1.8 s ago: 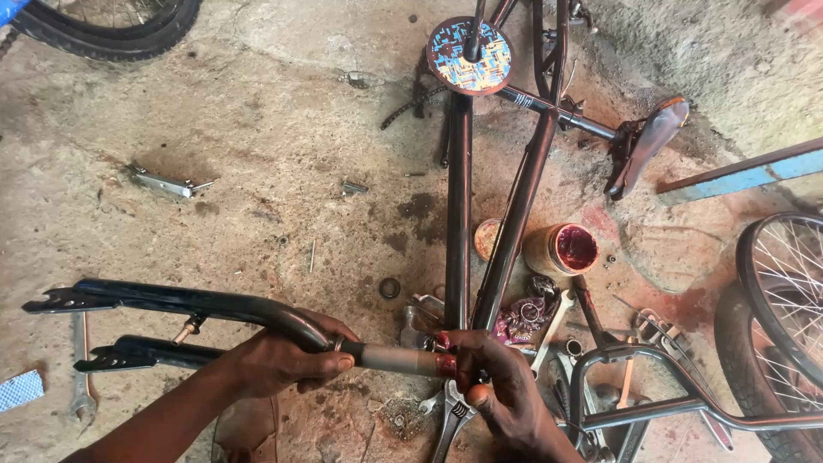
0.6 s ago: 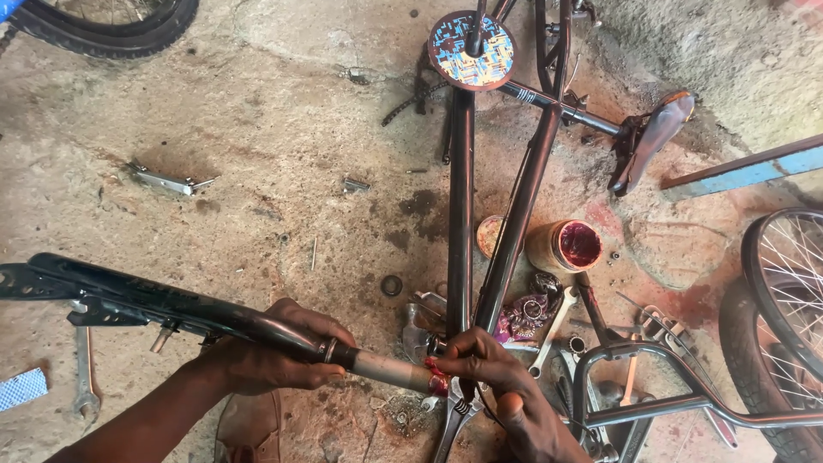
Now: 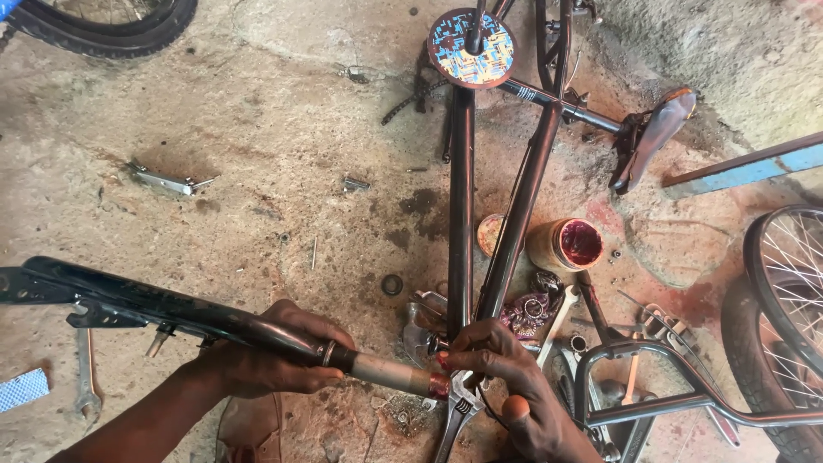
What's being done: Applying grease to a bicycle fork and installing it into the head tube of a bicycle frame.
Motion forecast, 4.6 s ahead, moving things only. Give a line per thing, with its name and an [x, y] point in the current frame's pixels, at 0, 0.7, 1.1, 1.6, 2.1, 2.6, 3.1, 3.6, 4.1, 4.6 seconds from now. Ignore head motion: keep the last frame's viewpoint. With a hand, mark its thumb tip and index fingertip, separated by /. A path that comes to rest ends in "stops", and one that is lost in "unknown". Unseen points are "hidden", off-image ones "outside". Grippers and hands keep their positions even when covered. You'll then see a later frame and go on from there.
black bicycle fork: [238, 325] [238, 329] [234, 333] [222, 337] [233, 295] [243, 297] [240, 285] [248, 296] stops
left hand: [335, 387]/[352, 368] [333, 386]/[353, 365] [336, 379]/[355, 353] [334, 362]/[340, 350] [328, 322]/[331, 336] [335, 335]/[335, 359] [329, 321]/[323, 351] [322, 312]/[326, 341] [316, 307]/[316, 339] [322, 311]/[321, 342]
right hand: [512, 401]/[438, 362] [523, 414]/[440, 367] [528, 366]/[427, 362] [538, 325]/[423, 363] [436, 373]/[420, 310] [468, 319]/[413, 320] [425, 377]/[404, 335] [422, 387]/[426, 323] [430, 370]/[422, 316] [442, 363]/[424, 293]

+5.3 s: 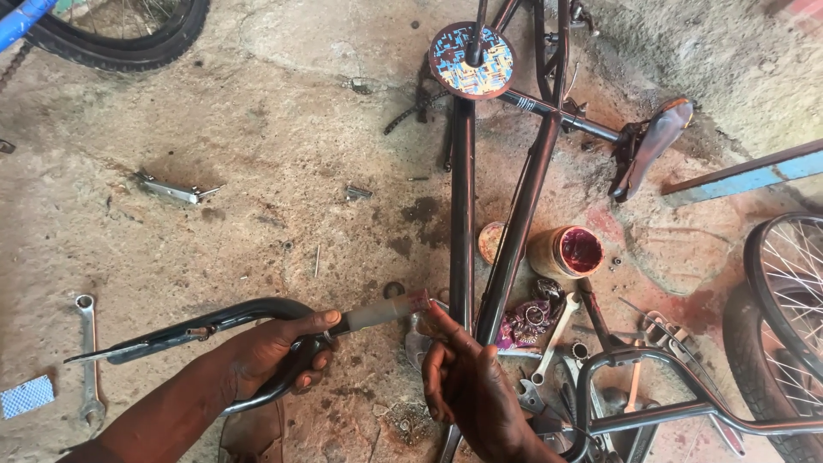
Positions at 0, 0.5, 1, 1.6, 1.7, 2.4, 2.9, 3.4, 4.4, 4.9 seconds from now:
black bicycle fork: [264, 309] [251, 324] [250, 332] [247, 344] [246, 348] [248, 334] [247, 342] [250, 366] [251, 396] [258, 330]
left hand: [330, 313]/[333, 339] [348, 338]/[334, 342] [355, 350]/[331, 349] [357, 356]/[336, 349] [358, 355]/[338, 346] [349, 353]/[336, 356] [359, 355]/[338, 363] [365, 349]/[346, 350] [359, 361]/[335, 362] [356, 338]/[347, 361]
right hand: [490, 344]/[425, 307] [542, 326]/[426, 310] [418, 373]/[409, 361] [420, 363]/[412, 347] [426, 360]/[411, 344] [442, 372]/[439, 328] [410, 393]/[418, 331] [421, 376]/[440, 309] [400, 410]/[405, 329] [424, 375]/[442, 309]

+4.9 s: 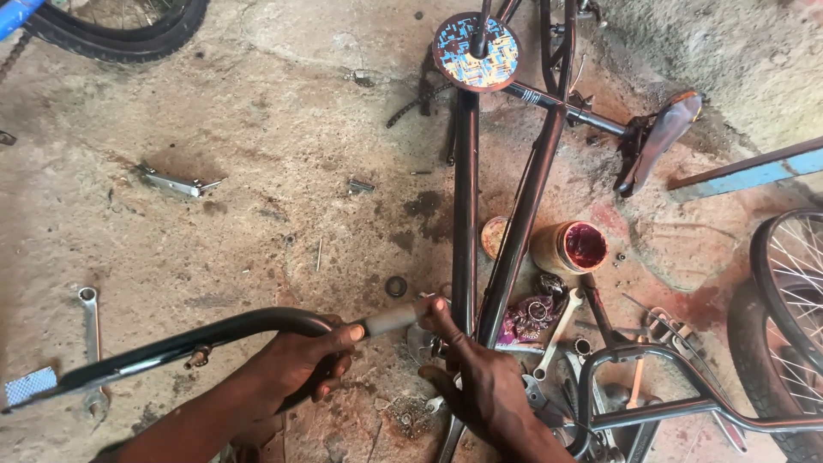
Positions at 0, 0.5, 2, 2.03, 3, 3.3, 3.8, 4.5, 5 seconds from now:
black bicycle fork: [257, 322] [273, 340] [264, 362] [265, 361] [268, 359] [261, 357] [262, 355] [268, 350] [278, 344]
left hand: [355, 331]/[347, 353] [351, 342]/[351, 372] [351, 365]/[338, 364] [351, 363]/[338, 364] [352, 374]/[339, 374] [353, 370]/[339, 371] [348, 367]/[332, 371] [352, 371]/[343, 369] [347, 364]/[346, 360]
right hand: [423, 367]/[441, 302] [409, 391]/[410, 335] [507, 338]/[428, 314] [503, 341]/[426, 324] [511, 329]/[513, 339] [515, 336]/[512, 335] [544, 315]/[546, 331] [542, 309]/[548, 306] [615, 310]/[607, 300]

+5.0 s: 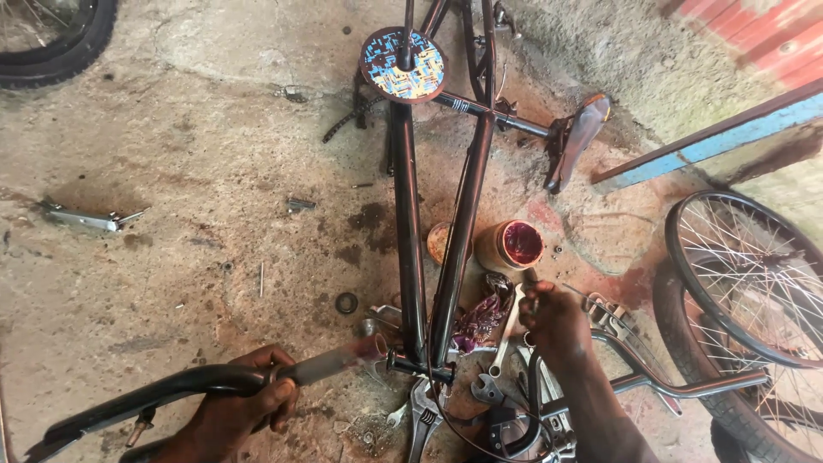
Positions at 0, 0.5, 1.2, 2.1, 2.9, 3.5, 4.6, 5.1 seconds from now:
black bicycle fork: [212, 378] [222, 364] [234, 364] [80, 329] [56, 334] outside outside outside
left hand: [290, 388]/[290, 384] [269, 370]/[289, 372] [299, 386]/[303, 376] [209, 394]/[215, 354] [248, 440]/[190, 386] outside/[138, 423] outside/[83, 449] [153, 459]/[135, 402]
right hand: [549, 297]/[541, 288] [530, 273]/[530, 238] [536, 258]/[536, 252] outside/[515, 384] outside outside outside/[158, 390] outside/[137, 393]

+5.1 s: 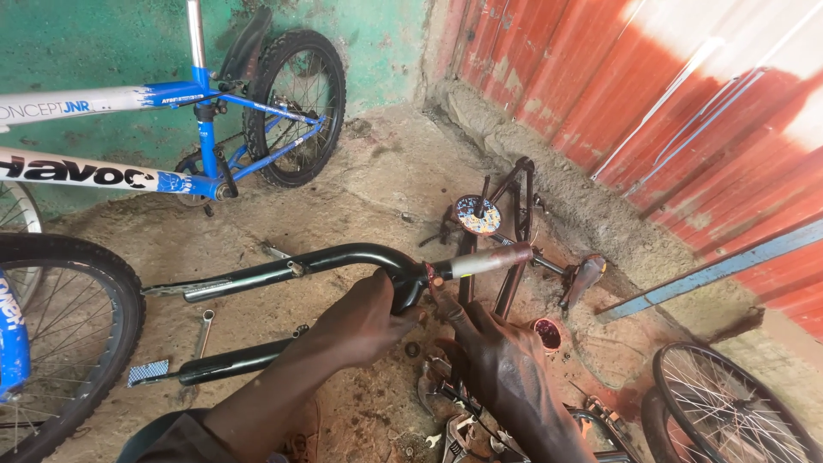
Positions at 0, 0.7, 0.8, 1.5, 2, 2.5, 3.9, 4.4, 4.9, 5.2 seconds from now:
black bicycle fork: [360, 253] [388, 251] [396, 251] [402, 251] [404, 251] [411, 256] [420, 262] [421, 272] [418, 280] [420, 282]
left hand: [417, 316]/[405, 302] [433, 297]/[425, 284] [441, 298]/[430, 285] [443, 303]/[431, 278] [441, 303]/[428, 280] [446, 308]/[441, 284] [459, 304]/[448, 303] [441, 309]/[433, 287] [440, 306]/[437, 308] [443, 308]/[437, 312]
right hand: [434, 339]/[437, 282] [455, 328]/[452, 282] [452, 327]/[449, 280] [456, 326]/[453, 277] [458, 323]/[456, 275] [452, 324]/[459, 275] [448, 326]/[465, 266] [458, 323]/[471, 260] [460, 314]/[452, 261] [458, 317]/[451, 261]

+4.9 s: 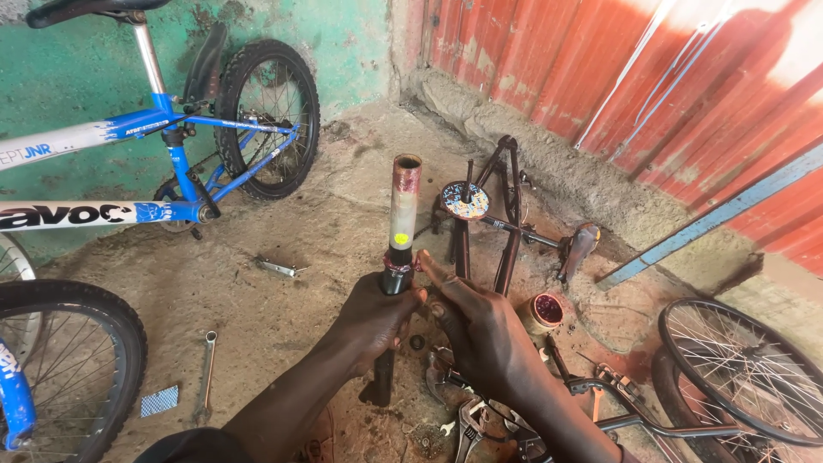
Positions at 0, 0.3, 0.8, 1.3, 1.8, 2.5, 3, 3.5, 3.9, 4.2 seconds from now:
black bicycle fork: [396, 277] [398, 278] [393, 278] [398, 279] [398, 275] [399, 277] [370, 270] [375, 264] [392, 279] [392, 279]
left hand: [421, 300]/[418, 301] [424, 301]/[419, 306] [421, 306]/[412, 304] [430, 308]/[416, 307] [439, 301]/[419, 299] [440, 301]/[411, 243] [396, 291]/[384, 277] [396, 289]/[398, 265] [415, 309]/[414, 283] [413, 309]/[413, 286]
right hand: [434, 305]/[419, 254] [432, 309]/[418, 254] [440, 314]/[417, 261] [437, 299]/[423, 258] [427, 309]/[418, 257] [434, 304]/[421, 260] [444, 298]/[440, 249] [451, 302]/[432, 244] [437, 303]/[416, 250] [438, 305]/[417, 254]

